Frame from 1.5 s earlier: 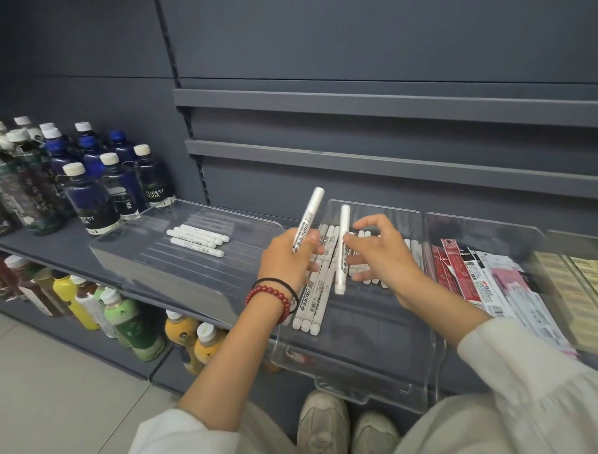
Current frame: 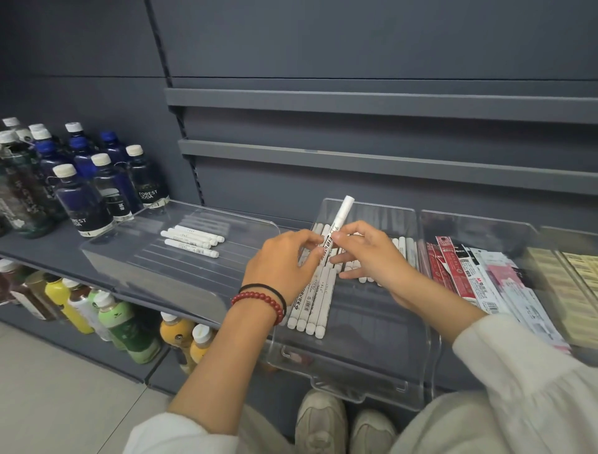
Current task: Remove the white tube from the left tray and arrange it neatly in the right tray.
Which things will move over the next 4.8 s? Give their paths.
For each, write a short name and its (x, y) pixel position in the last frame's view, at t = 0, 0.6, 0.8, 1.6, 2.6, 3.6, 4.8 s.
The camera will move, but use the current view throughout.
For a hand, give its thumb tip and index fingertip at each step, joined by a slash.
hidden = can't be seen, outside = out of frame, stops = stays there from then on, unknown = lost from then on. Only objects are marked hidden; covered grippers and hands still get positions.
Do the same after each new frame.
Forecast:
white marker tube: (335, 227) (336, 304) stops
white marker tube: (192, 248) (192, 248) (192, 248) (177, 238) (197, 261) (271, 191) (352, 314)
white marker tube: (186, 240) (186, 240) (186, 240) (181, 231) (199, 246) (253, 138) (285, 222)
white marker tube: (192, 237) (192, 237) (192, 237) (189, 229) (202, 241) (230, 105) (279, 219)
white marker tube: (200, 233) (200, 233) (200, 233) (195, 226) (207, 240) (215, 103) (269, 214)
left hand: (322, 242)/(324, 236) (295, 239)/(299, 239) (285, 236)/(288, 235) (219, 231)/(186, 235) (225, 236)/(191, 250) (252, 119)/(252, 120) (297, 218)/(287, 215)
right hand: (332, 232)/(333, 235) (338, 294)/(342, 293) (336, 295)/(338, 289) (271, 216)/(277, 209) (258, 223)/(262, 212) (283, 201)/(283, 198) (355, 317)/(350, 298)

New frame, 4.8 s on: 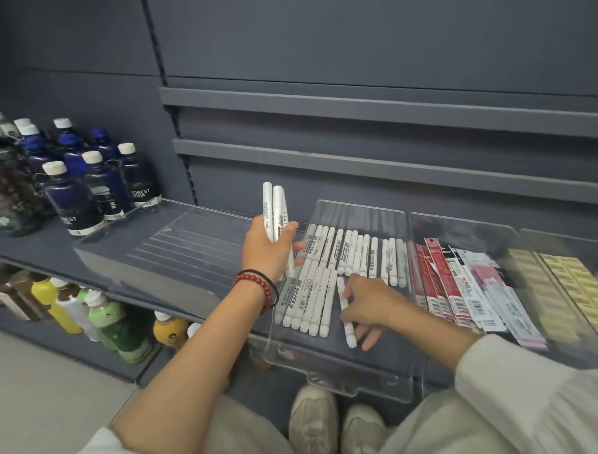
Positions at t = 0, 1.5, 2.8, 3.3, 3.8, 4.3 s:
white marker tube: (346, 312) (336, 304) stops
white marker tube: (283, 223) (351, 275) (344, 306) stops
white marker tube: (278, 220) (309, 222) (332, 258) (348, 261) (360, 322) (353, 312)
white marker tube: (268, 215) (303, 218) (328, 232) (287, 211) (304, 222) (308, 237)
left hand: (294, 219)/(283, 216) (314, 226)/(315, 231) (335, 249)/(336, 240) (301, 214)/(304, 222) (312, 224)/(313, 230) (320, 235)/(313, 229)
right hand: (349, 315)/(343, 297) (342, 269)/(355, 265) (337, 252)/(334, 253) (343, 246)/(355, 239) (348, 304)/(348, 294) (345, 300)/(352, 286)

